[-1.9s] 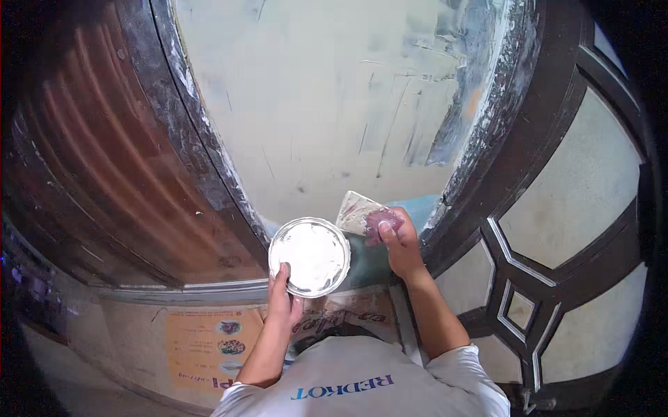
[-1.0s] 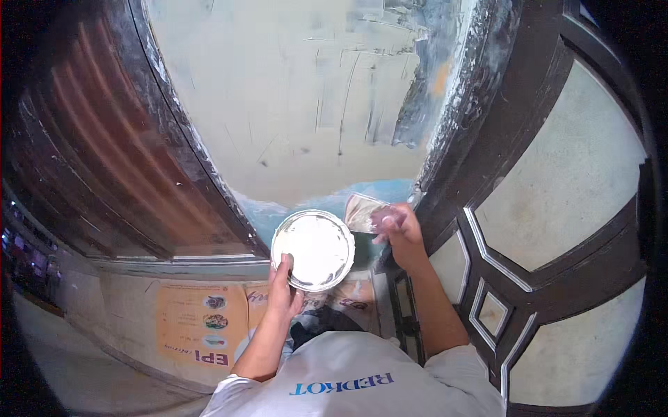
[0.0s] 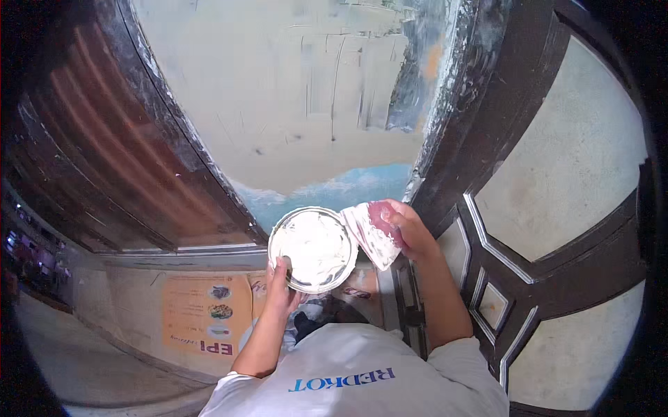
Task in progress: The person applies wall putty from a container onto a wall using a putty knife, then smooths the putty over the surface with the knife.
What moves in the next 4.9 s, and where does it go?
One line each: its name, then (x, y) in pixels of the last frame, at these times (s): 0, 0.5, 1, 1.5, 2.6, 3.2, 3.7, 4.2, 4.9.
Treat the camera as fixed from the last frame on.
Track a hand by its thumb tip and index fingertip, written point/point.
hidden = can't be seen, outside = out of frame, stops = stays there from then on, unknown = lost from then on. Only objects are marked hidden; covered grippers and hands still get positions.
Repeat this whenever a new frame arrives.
round metal dish of putty: (313, 249) (322, 259) (307, 249) (301, 242) (276, 222) (273, 221) (286, 217) (289, 218) (277, 230)
red plastic putty knife: (375, 230) (373, 226) (375, 225) (346, 224) (335, 175) (405, 63) (406, 64) (361, 174) (359, 164)
left hand: (277, 256)/(284, 243) (293, 266)/(285, 244) (279, 258)/(282, 245) (292, 261)/(267, 239) (252, 218)/(259, 209) (246, 218)/(255, 211) (258, 215)/(264, 209) (262, 214)/(267, 209) (252, 223)/(259, 217)
right hand: (384, 215)/(372, 206) (385, 211)/(376, 206) (392, 212)/(387, 199) (357, 216)/(358, 203) (347, 172)/(348, 165) (404, 93)/(404, 65) (399, 95)/(391, 69) (358, 188)/(353, 173) (350, 179)/(346, 166)

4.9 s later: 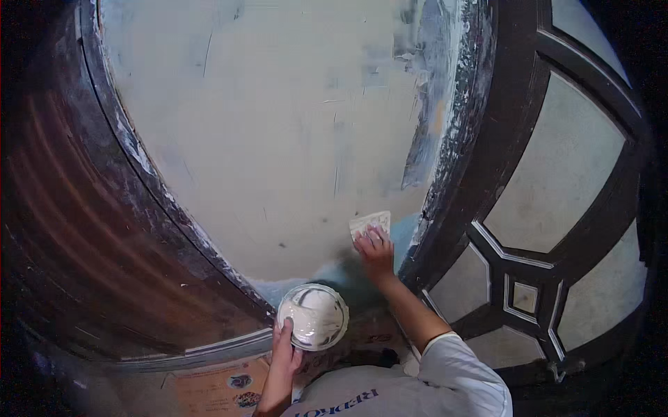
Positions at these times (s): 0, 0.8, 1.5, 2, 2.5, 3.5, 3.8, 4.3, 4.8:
round metal dish of putty: (313, 317) (300, 322) (299, 327) (295, 326) (291, 328) (293, 321) (296, 321) (290, 324) (297, 325)
red plastic putty knife: (371, 228) (349, 241) (365, 157) (380, 218) (366, 196) (347, 266) (375, 164) (341, 273) (358, 91)
left hand: (287, 319)/(287, 309) (271, 325)/(277, 315) (270, 327)/(278, 318) (267, 328)/(276, 318) (264, 329)/(271, 319) (263, 321)/(273, 312) (269, 322)/(275, 312) (262, 326)/(271, 317) (268, 328)/(275, 316)
right hand: (365, 245)/(359, 233) (342, 257)/(335, 245) (358, 187)/(349, 165) (384, 238)/(381, 221) (359, 219)/(349, 199) (346, 282)/(339, 270) (372, 197)/(364, 172) (345, 288)/(332, 277) (359, 131)/(345, 104)

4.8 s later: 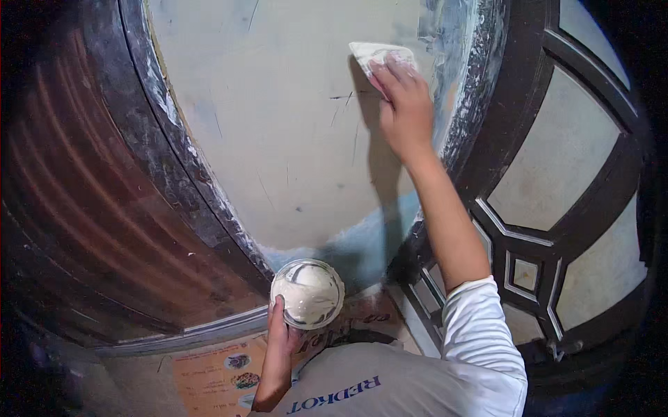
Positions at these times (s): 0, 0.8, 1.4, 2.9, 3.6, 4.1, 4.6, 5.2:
round metal dish of putty: (307, 294) (355, 311) (357, 323) stops
red plastic putty knife: (384, 65) (394, 278) (390, 186) (396, 177) (390, 91) (380, 171) (360, 184) (392, 63)
left hand: (278, 296)/(285, 285) (332, 314)/(334, 308) (337, 332)/(337, 323) stops
right hand: (382, 101)/(372, 74) (398, 285)/(392, 273) (399, 200)/(389, 190) (393, 193)/(388, 178) (392, 117)/(384, 102) (395, 182)/(385, 169) (363, 201)/(354, 185) (389, 102)/(383, 74)

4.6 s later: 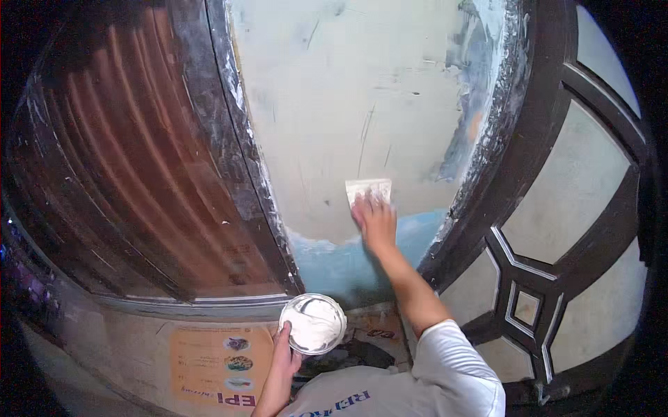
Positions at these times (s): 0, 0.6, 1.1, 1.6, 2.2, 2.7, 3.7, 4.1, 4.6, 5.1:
round metal dish of putty: (312, 324) (315, 323) (298, 326) (292, 325) (290, 325) (285, 321) (284, 324) (294, 322) (333, 297) (351, 299)
red plastic putty knife: (368, 196) (395, 78) (352, 232) (353, 158) (349, 40) (340, 247) (340, 243) (348, 264) (375, 254) (387, 269)
left hand: (287, 322)/(297, 317) (286, 324)/(295, 316) (269, 323)/(283, 316) (265, 322)/(279, 317) (261, 323)/(278, 319) (256, 320)/(271, 315) (257, 324)/(270, 319) (267, 321)/(281, 314) (297, 296)/(315, 287) (314, 302)/(331, 289)
right hand: (366, 213)/(361, 194) (392, 115)/(384, 85) (362, 244)/(351, 233) (348, 182)/(341, 163) (350, 78)/(336, 51) (336, 262)/(329, 249) (334, 259)/(328, 246) (357, 261)/(356, 255) (385, 258)/(378, 248) (398, 274)/(388, 268)

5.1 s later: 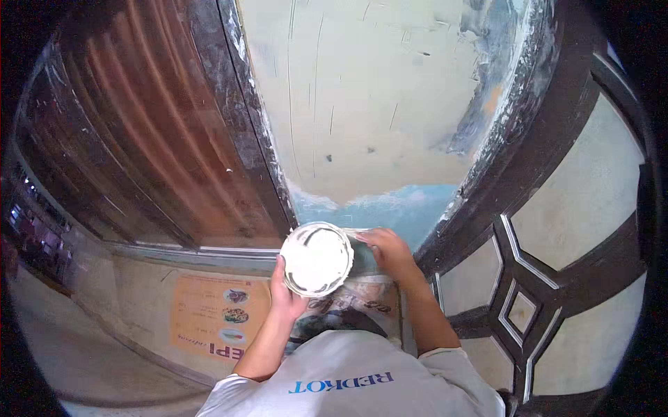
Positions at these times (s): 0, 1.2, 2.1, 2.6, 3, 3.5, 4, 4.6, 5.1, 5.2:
round metal dish of putty: (316, 259) (339, 271) (354, 270) (355, 257) (348, 253) (351, 252) (357, 254) (362, 269) (361, 272) (357, 272)
red plastic putty knife: (360, 236) (414, 241) (423, 244) (430, 242) (429, 247) (410, 252) (392, 267) (399, 242) (375, 259) (364, 272)
left hand: (278, 254)/(300, 244) (310, 269)/(340, 251) (321, 271)/(352, 251) (323, 262)/(354, 242) (295, 262)/(345, 228) (320, 280)/(337, 238) (330, 277)/(345, 239) (332, 277)/(355, 254) (330, 266)/(359, 258) (323, 264)/(356, 256)
right hand: (370, 243)/(361, 235) (424, 241)/(418, 237) (437, 241)/(430, 241) (447, 239)/(439, 236) (445, 236)/(434, 227) (427, 242)/(420, 224) (408, 254)/(400, 238) (412, 237)/(409, 221) (398, 254)/(392, 245) (394, 266)/(385, 257)

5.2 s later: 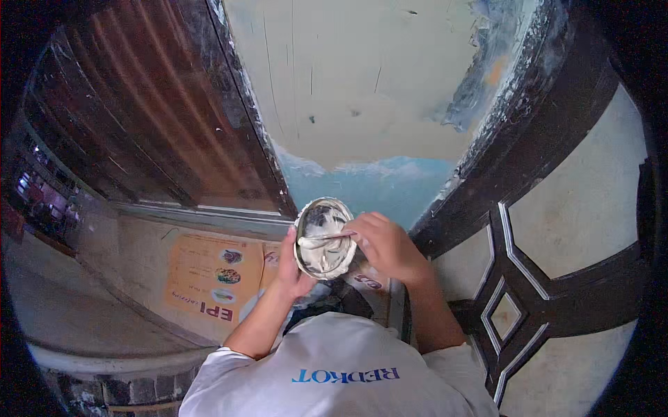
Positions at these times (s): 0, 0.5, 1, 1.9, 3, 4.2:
red plastic putty knife: (326, 239) (335, 241) (358, 236) (378, 215) (389, 228) (389, 226)
left hand: (288, 225)/(328, 222) (272, 225)/(321, 213) (273, 230)/(320, 217) (273, 235)/(323, 224) (286, 251)/(310, 225) (282, 238)/(320, 215)
right hand: (359, 237)/(350, 225) (357, 264)/(342, 247) (365, 264)/(363, 251) (380, 233)/(380, 230) (401, 224)/(406, 215) (401, 225)/(402, 215)

